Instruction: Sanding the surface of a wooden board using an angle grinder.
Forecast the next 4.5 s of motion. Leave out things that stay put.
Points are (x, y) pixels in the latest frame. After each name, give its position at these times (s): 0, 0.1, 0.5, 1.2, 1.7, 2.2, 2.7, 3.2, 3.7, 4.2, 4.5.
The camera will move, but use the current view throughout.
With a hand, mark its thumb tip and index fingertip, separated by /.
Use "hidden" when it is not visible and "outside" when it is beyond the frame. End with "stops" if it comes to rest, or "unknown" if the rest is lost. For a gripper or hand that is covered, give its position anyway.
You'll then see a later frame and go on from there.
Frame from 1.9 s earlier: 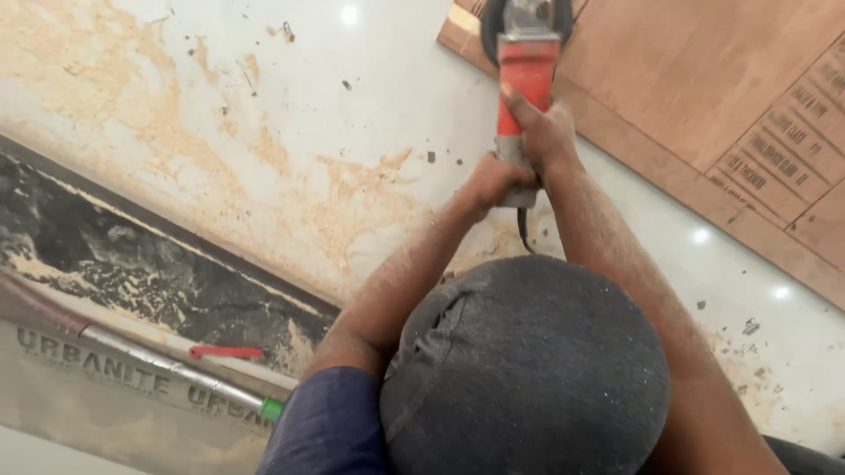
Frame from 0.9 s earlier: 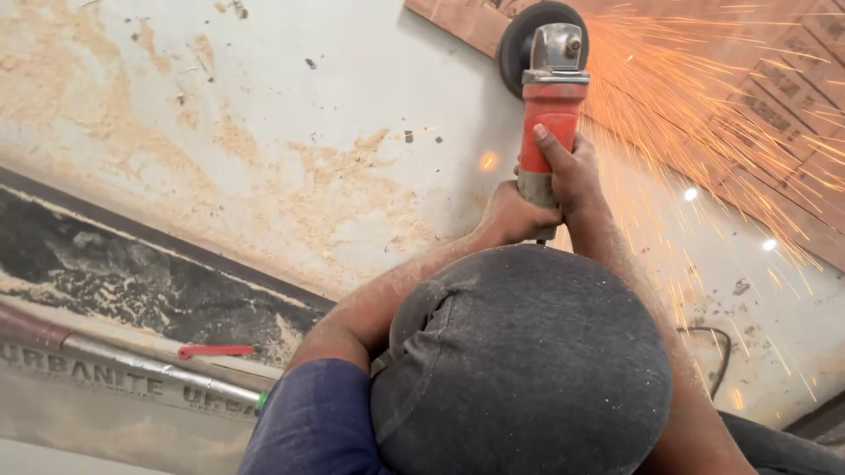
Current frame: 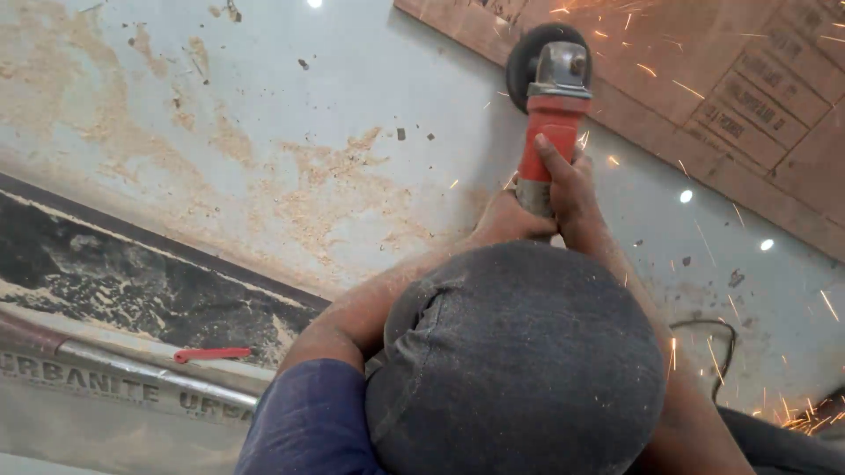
red and grey corded angle grinder: (552, 133) (567, 133) (523, 115) (466, 71) (572, 123) (615, 145) (613, 152) (615, 148) (592, 150) (493, 90) (455, 75)
left hand: (557, 230)/(544, 207) (557, 226)/(545, 208) (540, 205)/(528, 198) (490, 167)/(488, 160) (568, 222)/(555, 203) (603, 242)/(590, 224) (596, 243)/(587, 217) (600, 242)/(588, 222) (590, 234)/(578, 212) (510, 185)/(504, 170) (482, 167)/(479, 156)
right hand: (542, 142)/(536, 146) (551, 138)/(544, 139) (518, 117)/(514, 124) (454, 74)/(459, 87) (561, 132)/(550, 139) (609, 152)/(591, 157) (609, 155)/(592, 158) (610, 154)/(596, 157) (583, 151)/(573, 152) (482, 94)/(484, 100) (443, 79)/(452, 86)

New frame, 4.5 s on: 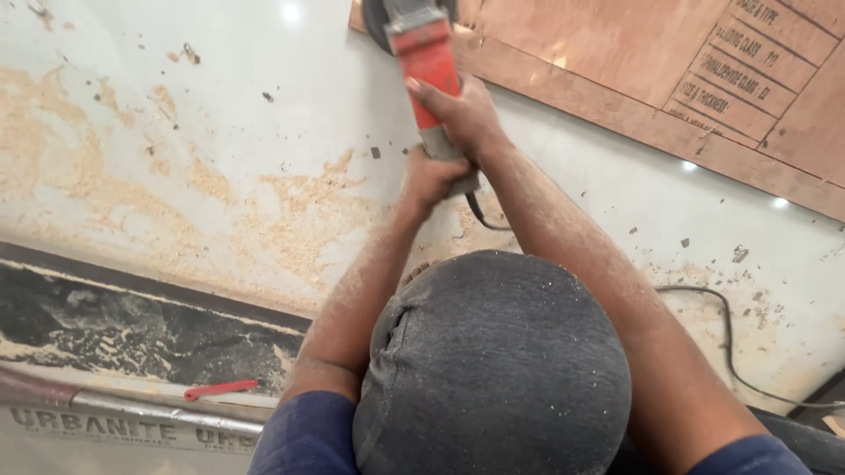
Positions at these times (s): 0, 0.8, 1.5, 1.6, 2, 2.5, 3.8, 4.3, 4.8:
red and grey corded angle grinder: (430, 75) outside (668, 168) (648, 175) (652, 175) (690, 172) (702, 192) (680, 190) (699, 182)
left hand: (469, 162)/(467, 152) (788, 239)/(742, 229) (672, 261)/(651, 246) (666, 256)/(650, 244) (665, 259)/(642, 250) (675, 261)/(650, 246) (685, 282)/(658, 257) (678, 271)/(657, 247) (684, 267)/(662, 254)
right hand: (415, 82)/(429, 86) (834, 115)/(791, 118) (654, 198)/(655, 186) (639, 201)/(641, 188) (640, 207)/(643, 189) (671, 197)/(671, 188) (682, 217)/(679, 204) (669, 210)/(666, 200) (682, 198)/(679, 191)

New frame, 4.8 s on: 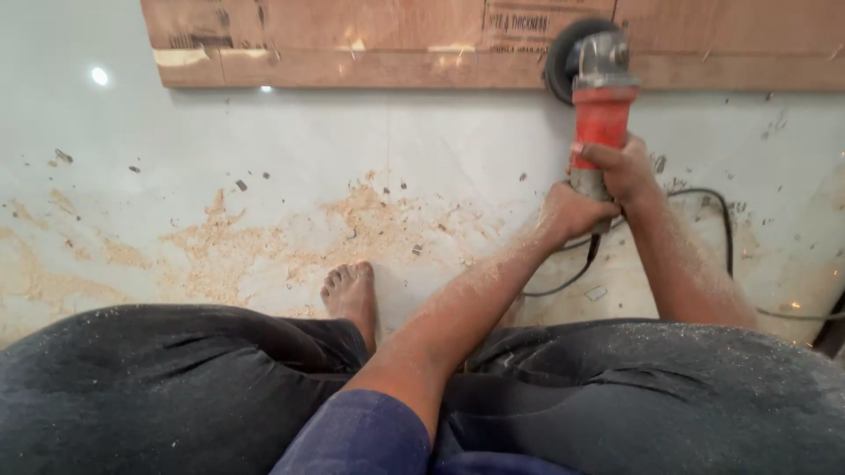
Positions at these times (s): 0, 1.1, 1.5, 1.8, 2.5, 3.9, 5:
red and grey corded angle grinder: (601, 125) (594, 127) (592, 112) (588, 111) (668, 130) (629, 140) (645, 129)
left hand: (617, 213)/(601, 205) (615, 207)/(596, 200) (612, 203)/(595, 198) (609, 198)/(590, 195) (656, 230)/(632, 220) (644, 222)/(626, 212) (648, 217)/(626, 209)
right hand: (577, 148)/(580, 140) (571, 148)/(575, 138) (566, 143)/(572, 133) (564, 138)/(569, 130) (635, 158)/(634, 149) (601, 167)/(607, 156) (611, 161)/(615, 151)

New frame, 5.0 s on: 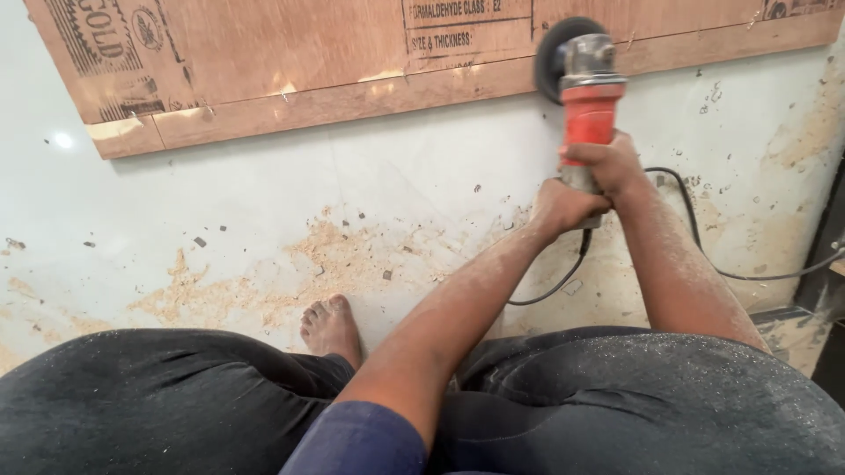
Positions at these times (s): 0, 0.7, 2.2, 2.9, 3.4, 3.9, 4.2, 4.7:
red and grey corded angle grinder: (589, 121) (490, 149) hidden (696, 113) (804, 145) outside (720, 60) (587, 114)
left hand: (606, 205)/(586, 199) (539, 217)/(525, 211) outside/(47, 23) (405, 144)/(435, 100) (809, 188)/(783, 111) outside/(823, 108) (699, 181)/(673, 156) (598, 208)/(583, 184)
right hand: (559, 156)/(563, 146) (473, 181)/(482, 171) unknown

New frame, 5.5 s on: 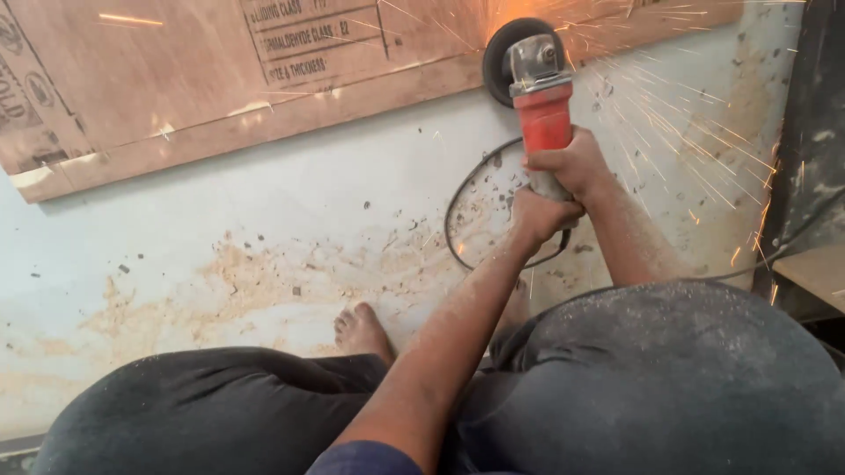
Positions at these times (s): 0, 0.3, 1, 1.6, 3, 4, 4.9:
red and grey corded angle grinder: (545, 123) (541, 119) (540, 111) (571, 123) (604, 97) (640, 126) (660, 103)
left hand: (582, 202)/(569, 198) (580, 199)/(569, 193) (581, 198)/(570, 194) (595, 209)/(584, 203) (616, 200)/(605, 199) (636, 221)/(620, 216) (653, 200)/(637, 197)
right hand: (529, 155)/(534, 142) (526, 157)/(532, 141) (524, 153)/(530, 138) (546, 158)/(553, 143) (575, 141)/(582, 127) (610, 155)/(615, 135) (629, 129)/(633, 121)

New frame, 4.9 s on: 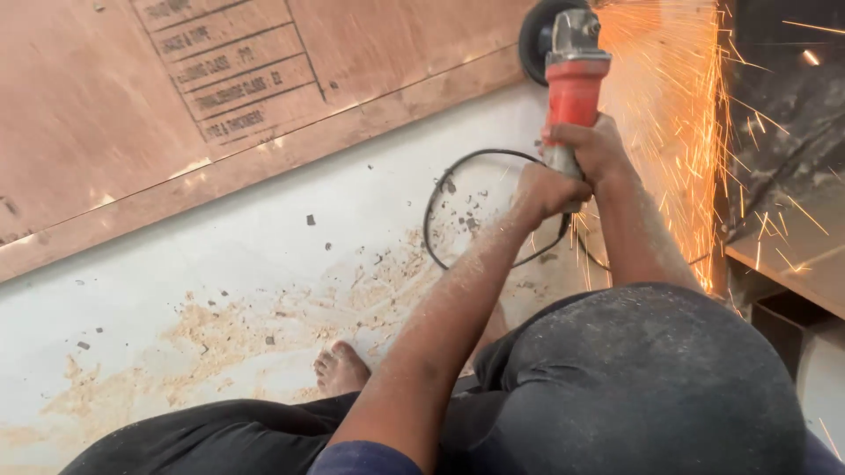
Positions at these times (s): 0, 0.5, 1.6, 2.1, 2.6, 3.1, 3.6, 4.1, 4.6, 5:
red and grey corded angle grinder: (573, 98) (572, 101) (585, 92) (591, 94) (581, 80) (628, 82) (613, 79) (610, 64) (650, 99) (590, 85)
left hand: (587, 191)/(573, 189) (588, 196)/(572, 191) (593, 186)/(572, 183) (596, 189)/(583, 186) (593, 180)/(576, 178) (621, 187)/(598, 189) (614, 165)/(596, 162) (615, 168)/(600, 173) (636, 203)/(613, 201) (601, 189)/(581, 188)
right hand: (547, 129)/(552, 119) (547, 140)/(553, 129) (560, 124)/(563, 112) (564, 121)/(567, 116) (558, 111)/(562, 113) (598, 118)/(590, 121) (588, 93)/(585, 94) (585, 98)/(584, 103) (619, 130)/(619, 122) (568, 116)/(571, 111)

